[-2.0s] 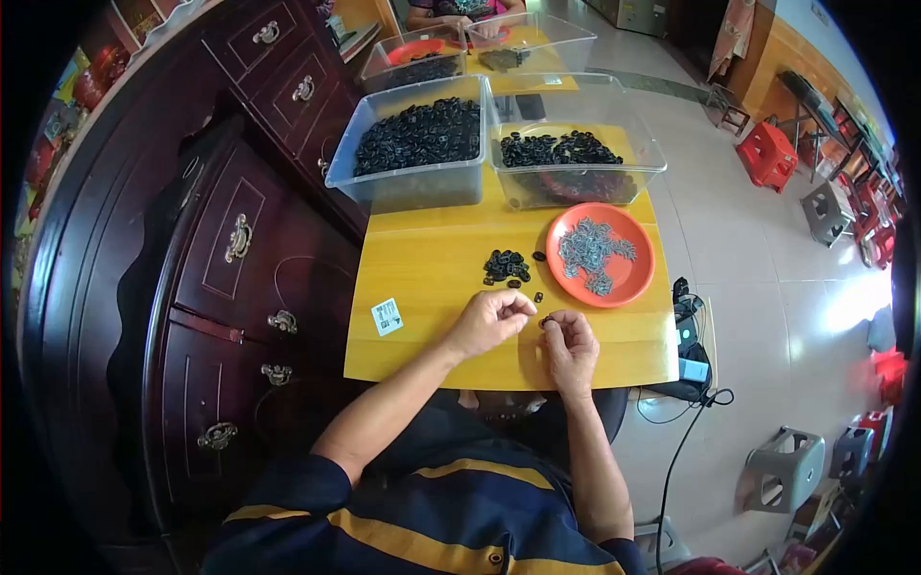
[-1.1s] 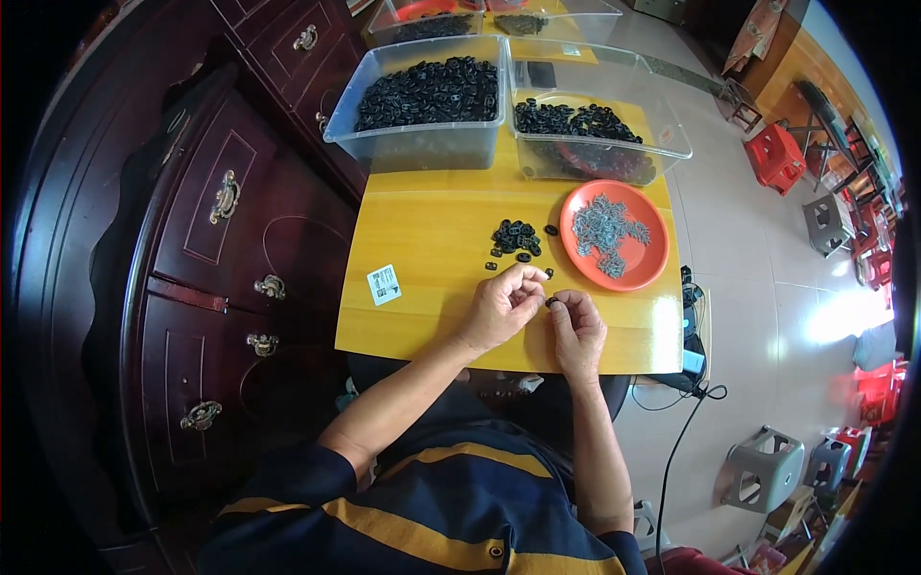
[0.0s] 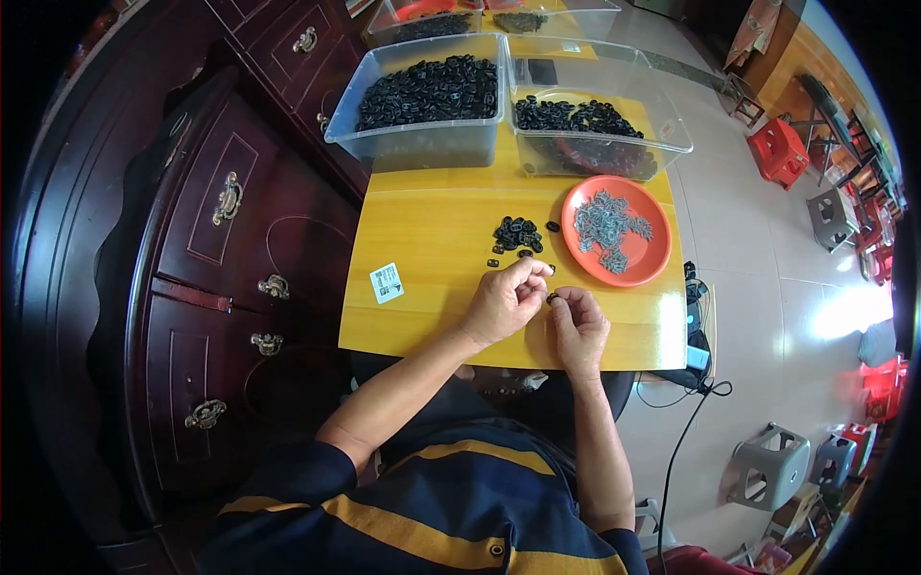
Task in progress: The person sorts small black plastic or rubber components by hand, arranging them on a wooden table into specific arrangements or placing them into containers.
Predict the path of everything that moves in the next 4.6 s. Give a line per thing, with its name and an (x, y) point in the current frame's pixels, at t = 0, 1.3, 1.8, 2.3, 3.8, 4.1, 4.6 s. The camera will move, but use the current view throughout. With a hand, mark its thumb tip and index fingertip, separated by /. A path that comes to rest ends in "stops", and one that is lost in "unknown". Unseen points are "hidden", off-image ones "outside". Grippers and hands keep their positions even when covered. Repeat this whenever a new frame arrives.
black plastic buckle piece: (551, 298) (551, 298) (553, 298) (554, 296) (563, 298) (574, 294) (562, 305)
black oval plastic piece: hidden hidden hidden (530, 250) (544, 299) (542, 306) (539, 317)
left hand: (541, 292)/(546, 274) (541, 290)/(551, 272) (519, 258)/(525, 249) (523, 255)/(527, 255) (544, 308)/(547, 294) (569, 340)/(570, 332) (536, 328)/(546, 315)
right hand: (558, 299)/(559, 295) (557, 298)/(558, 297) (560, 299)/(561, 295) (559, 300)/(560, 296) (567, 299)/(567, 292) (580, 294)/(582, 289) (573, 303)/(573, 297)

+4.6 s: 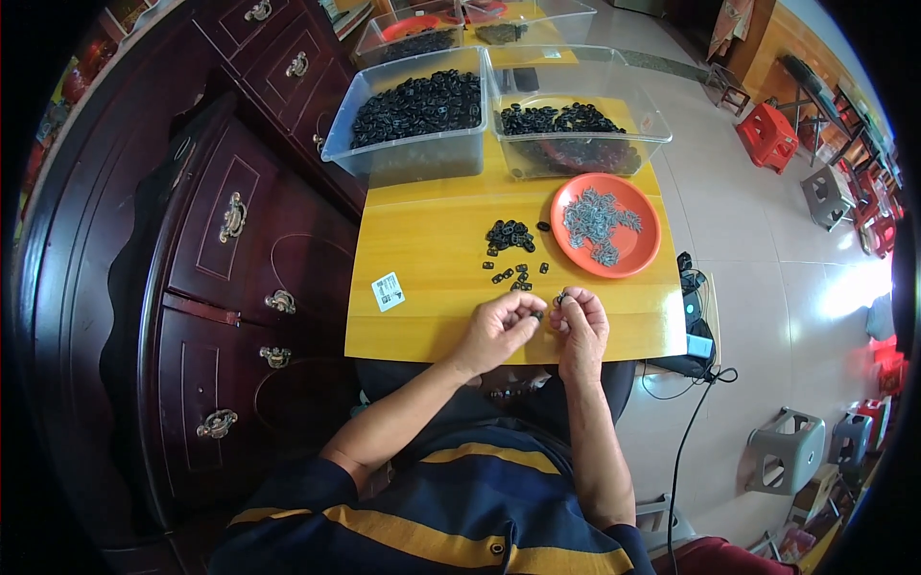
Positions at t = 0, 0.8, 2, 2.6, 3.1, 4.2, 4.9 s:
black plastic buckle piece: (558, 300) hidden (544, 318) (544, 304) (544, 308) (541, 310) (549, 320)
left hand: (535, 324)/(543, 312) (526, 315)/(533, 296) (537, 324)/(551, 310) (545, 321)/(562, 295) (549, 321)/(565, 303) stops

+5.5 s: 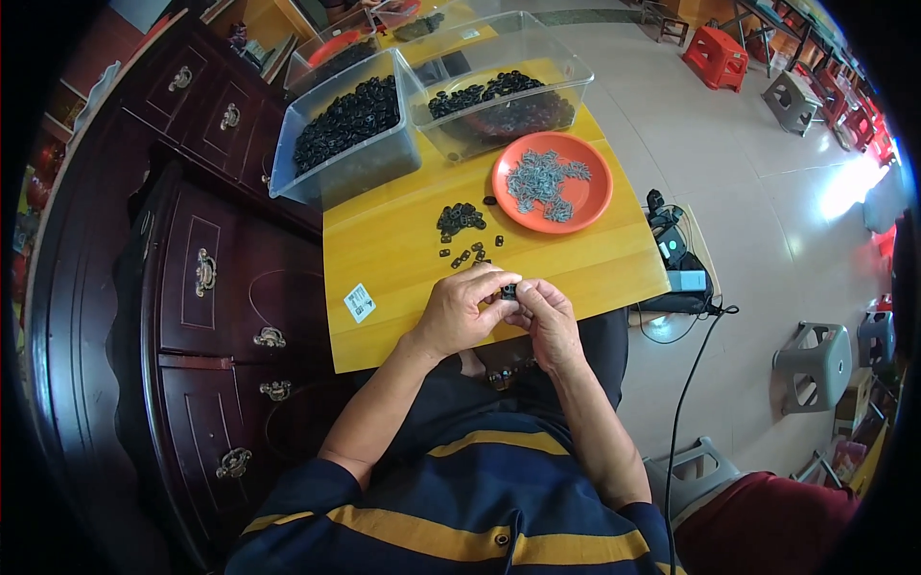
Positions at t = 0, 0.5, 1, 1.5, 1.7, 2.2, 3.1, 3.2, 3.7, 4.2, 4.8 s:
black plastic buckle piece: hidden hidden hidden hidden hidden hidden (513, 246) (526, 261) (543, 279) (542, 289) (537, 284)
left hand: (511, 305)/(515, 281) (508, 297)/(515, 278) (505, 299)/(509, 280) (379, 167)/(374, 143) (448, 209)/(448, 203) (477, 213)/(481, 213) (510, 242)/(508, 246) (523, 255)/(522, 259) (526, 215)/(524, 213) (532, 208)/(525, 204) (538, 210)/(537, 210)
right hand: (526, 286)/(516, 290) (523, 283)/(512, 292) (520, 281)/(514, 294) (521, 273)/(515, 286) (519, 277)/(514, 287) (516, 282)/(511, 289) (524, 274)/(525, 270) (528, 271)/(530, 266) (543, 281)/(547, 281) (528, 284)/(531, 283) (531, 285)/(529, 280)

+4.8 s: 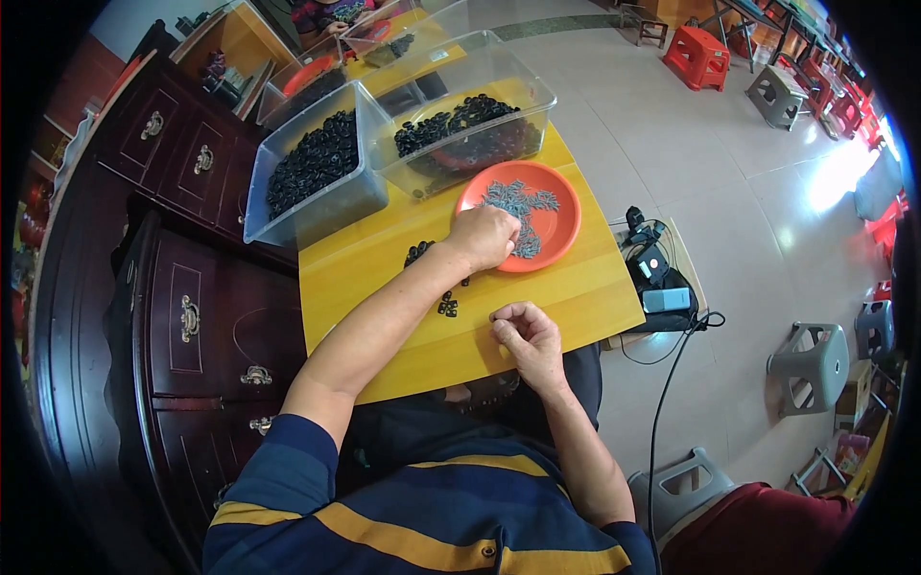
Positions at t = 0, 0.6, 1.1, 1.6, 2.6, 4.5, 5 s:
black plastic buckle piece: (505, 322) (501, 317) (490, 316) stops
left hand: (506, 243)/(506, 242) (504, 258)/(500, 259) (474, 321)/(471, 318) (469, 322)/(473, 316) (476, 319)/(473, 309) stops

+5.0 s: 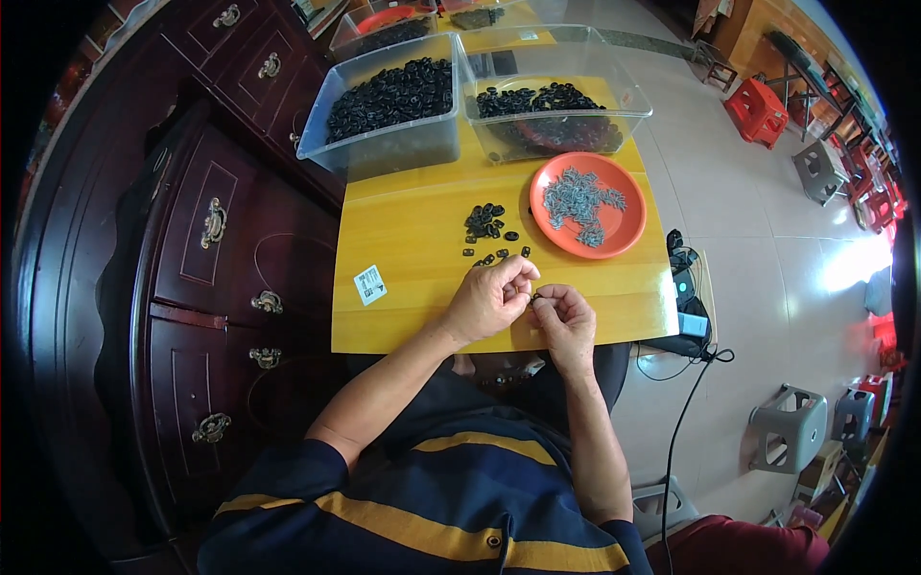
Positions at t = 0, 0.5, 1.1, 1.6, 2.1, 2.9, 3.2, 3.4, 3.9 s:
black oval plastic piece: (511, 236) (511, 236) (511, 236) (517, 239) (518, 294) (509, 289) (496, 285) stops
left hand: (525, 291)/(529, 279) (526, 291)/(530, 279) (503, 242)/(508, 228) (512, 238)/(509, 234) (516, 303)/(522, 286) (511, 300)/(513, 284) (497, 292)/(502, 279) (502, 292)/(506, 284) (500, 293)/(505, 288)

